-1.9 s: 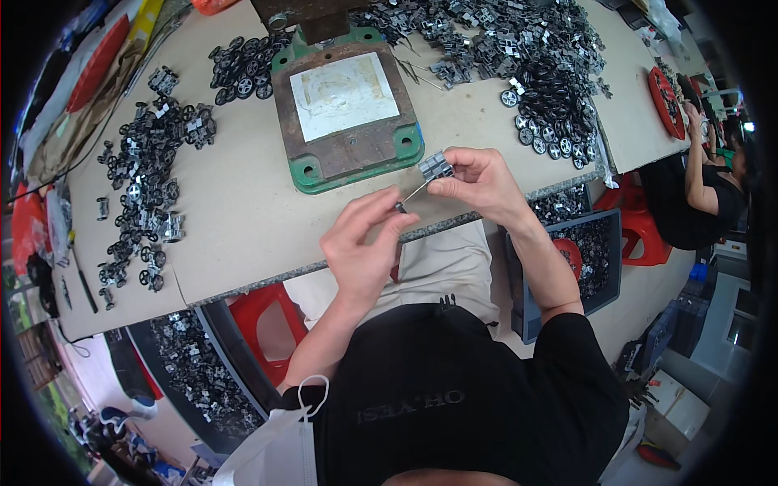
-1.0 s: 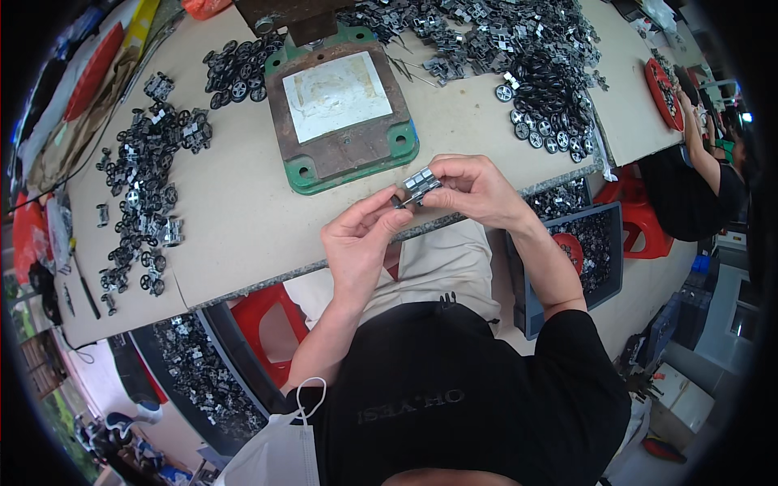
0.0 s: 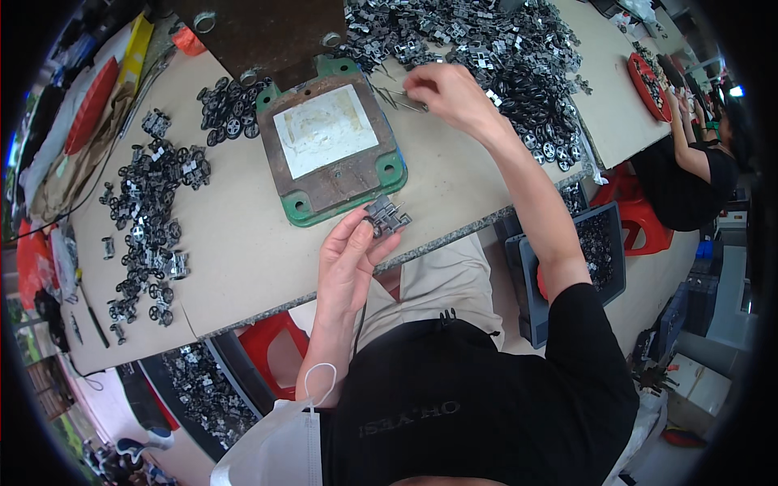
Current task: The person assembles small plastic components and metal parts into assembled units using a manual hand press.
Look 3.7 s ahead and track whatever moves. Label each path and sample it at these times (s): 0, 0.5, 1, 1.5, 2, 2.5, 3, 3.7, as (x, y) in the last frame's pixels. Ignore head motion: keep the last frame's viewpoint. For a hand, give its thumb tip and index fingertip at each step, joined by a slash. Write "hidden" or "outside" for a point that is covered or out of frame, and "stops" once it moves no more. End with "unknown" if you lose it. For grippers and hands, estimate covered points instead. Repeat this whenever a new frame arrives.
small black wheel: hidden hidden (486, 113) (457, 128) (454, 165) (419, 201) stops
right hand: (413, 93)/(410, 81) (422, 57)/(426, 51) (488, 120)/(498, 108) (463, 138)/(457, 124) (469, 175)/(455, 156) (429, 204)/(403, 192) (424, 209)/(399, 195) (418, 217)/(402, 203)

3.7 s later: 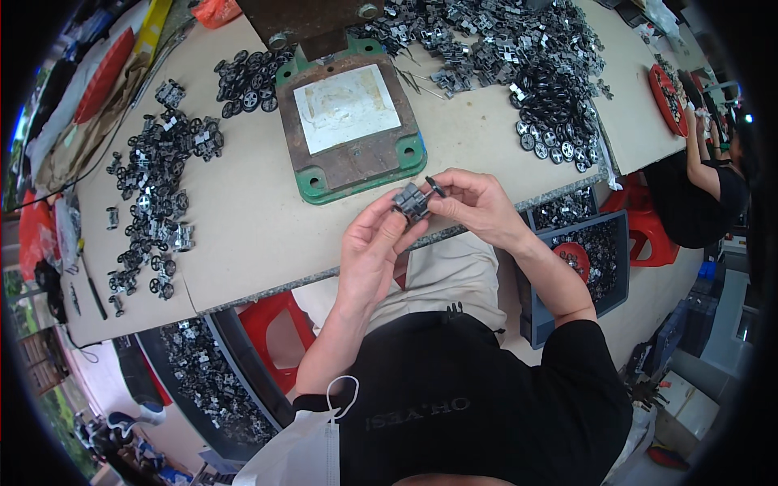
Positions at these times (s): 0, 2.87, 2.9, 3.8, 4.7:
left hand: (400, 215)/(404, 189) (174, 138)/(159, 136) (169, 140)/(153, 138) (278, 167)/(283, 151) (380, 208)/(389, 185)

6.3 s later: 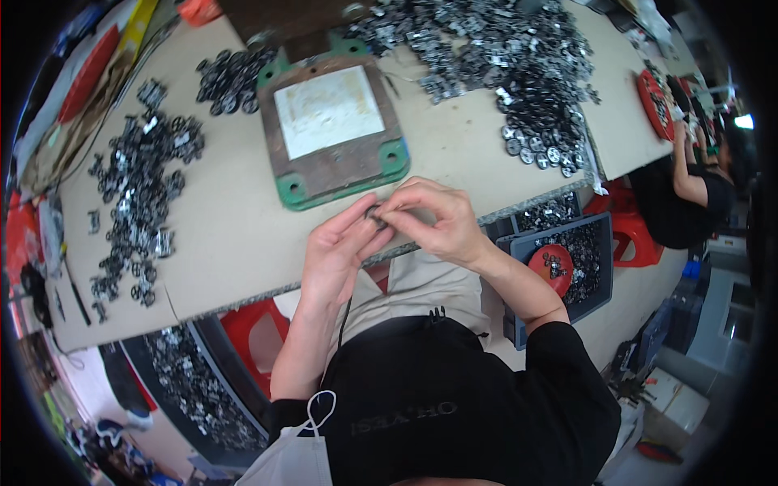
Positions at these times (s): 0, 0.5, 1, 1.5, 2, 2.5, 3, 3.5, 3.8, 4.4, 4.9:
thin metal axle: (383, 206) (391, 204) (398, 205) (403, 203) (404, 202) (394, 198) (398, 204) (391, 211) (390, 213) hidden hidden
gray plastic chassis block: hidden hidden (455, 148) (432, 182) (432, 182) (425, 182) (421, 178) (403, 195) (406, 200) stops
left hand: (367, 222)/(372, 196) (366, 215)/(376, 191) (374, 217)/(379, 193) (380, 217)/(377, 192) (382, 218)/(379, 194) (377, 219)/(378, 198) (379, 222)/(376, 198) (384, 223)/(377, 196) (382, 224)/(369, 197) (377, 216)/(387, 194) (380, 211)/(392, 192)
right hand: (392, 216)/(389, 208) (460, 104)/(451, 76) (456, 139)/(437, 134) (432, 174)/(418, 170) (432, 177)/(418, 170) (432, 190)/(419, 162) (432, 192)/(422, 157) (415, 209)/(406, 174) (414, 210)/(407, 176) (482, 162)/(486, 141) (485, 161)/(489, 146)

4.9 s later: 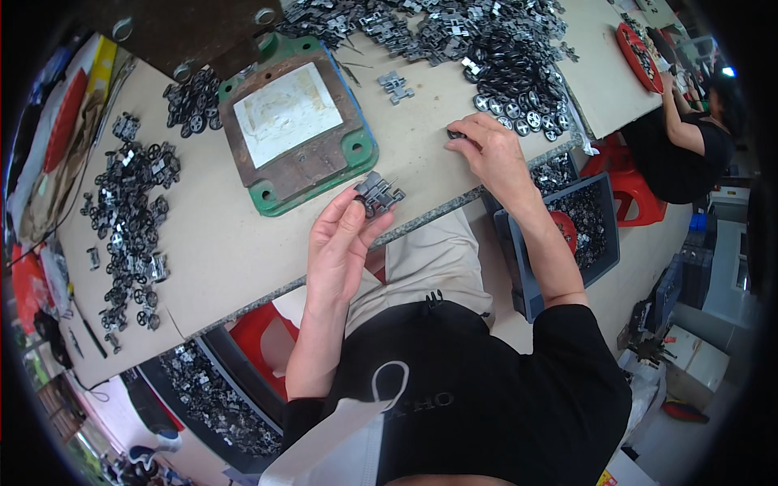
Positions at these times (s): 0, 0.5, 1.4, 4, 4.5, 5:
small black wheel: (363, 205) (364, 210) (359, 213) (283, 102) (272, 108) (280, 179)
gray plastic chassis block: (379, 193) (379, 198) (373, 203) (278, 91) (266, 101) (267, 163)
small black wheel: (456, 135) (425, 162) (403, 184) (289, 74) (278, 86) (262, 141)
left hand: (352, 206)/(363, 185) (358, 210)/(367, 187) (370, 219)/(364, 192) (287, 90)/(244, 50) (269, 95)/(223, 60) (260, 157)/(248, 119)
right hand: (459, 137)/(460, 121) (428, 168)/(412, 153) (395, 173)/(397, 185) unknown

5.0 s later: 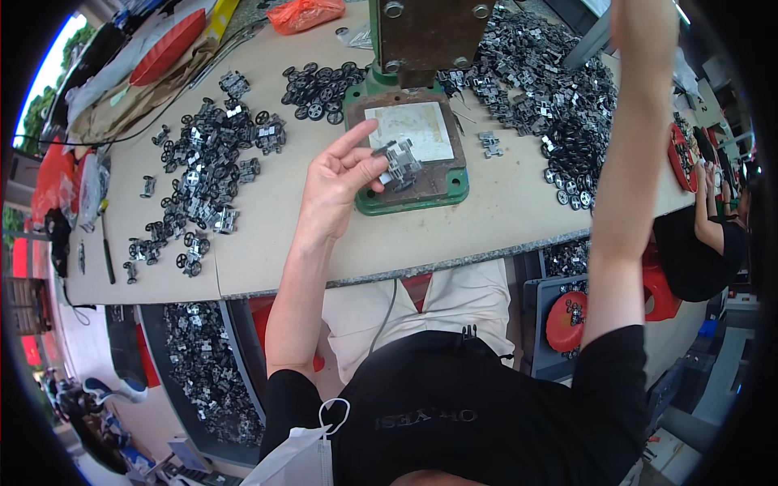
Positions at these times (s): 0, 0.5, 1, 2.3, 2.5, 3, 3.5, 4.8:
small black wheel: (402, 181) (419, 212) (311, 191) (270, 178) stops
gray plastic chassis block: (399, 164) (414, 194) (307, 177) (267, 165) stops
small black wheel: (385, 148) (401, 176) (306, 163) hidden hidden hidden hidden hidden
small black wheel: hidden hidden hidden (409, 226) (421, 226) (432, 228) (438, 229) (433, 222)
thin metal axle: hidden hidden hidden hidden (461, 99) (437, 220) hidden (453, 217)
gray plastic chassis block: (490, 145) (490, 145) (490, 145) (490, 145) (490, 145) (490, 145) (490, 145) (480, 200)
left hand: (385, 160)/(375, 126) (400, 192)/(392, 156) (306, 170)/(292, 153) (399, 234)/(407, 206) (408, 230)/(418, 204) (420, 230)/(431, 208) (427, 232)/(437, 210) (433, 231)/(430, 206)

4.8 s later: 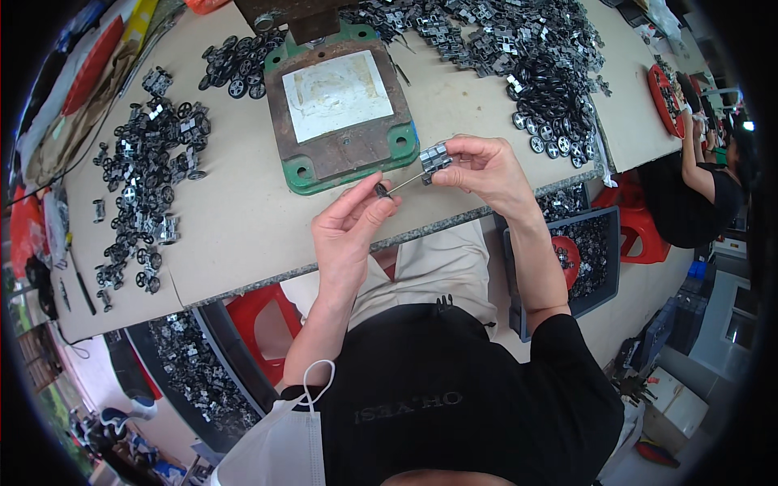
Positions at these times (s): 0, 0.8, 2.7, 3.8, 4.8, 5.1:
small black wheel: (383, 192) (380, 195) (390, 202) stops
thin metal axle: (406, 182) (401, 190) (400, 202) (426, 185) stops
gray plastic chassis block: (435, 160) (430, 177) (418, 188) (418, 189) stops
small black wheel: hidden hidden hidden (486, 127) (441, 180) (436, 178)
left hand: (383, 202)/(378, 173) (381, 203)/(375, 176) (394, 214)/(386, 185) (389, 198)/(399, 174) (410, 210)/(402, 177) (394, 203)/(396, 173)
right hand: (436, 178)/(428, 153) (428, 182)/(425, 164) (414, 206)/(415, 193) (493, 141)/(489, 115) (446, 184)/(431, 179) (432, 190)/(424, 187)

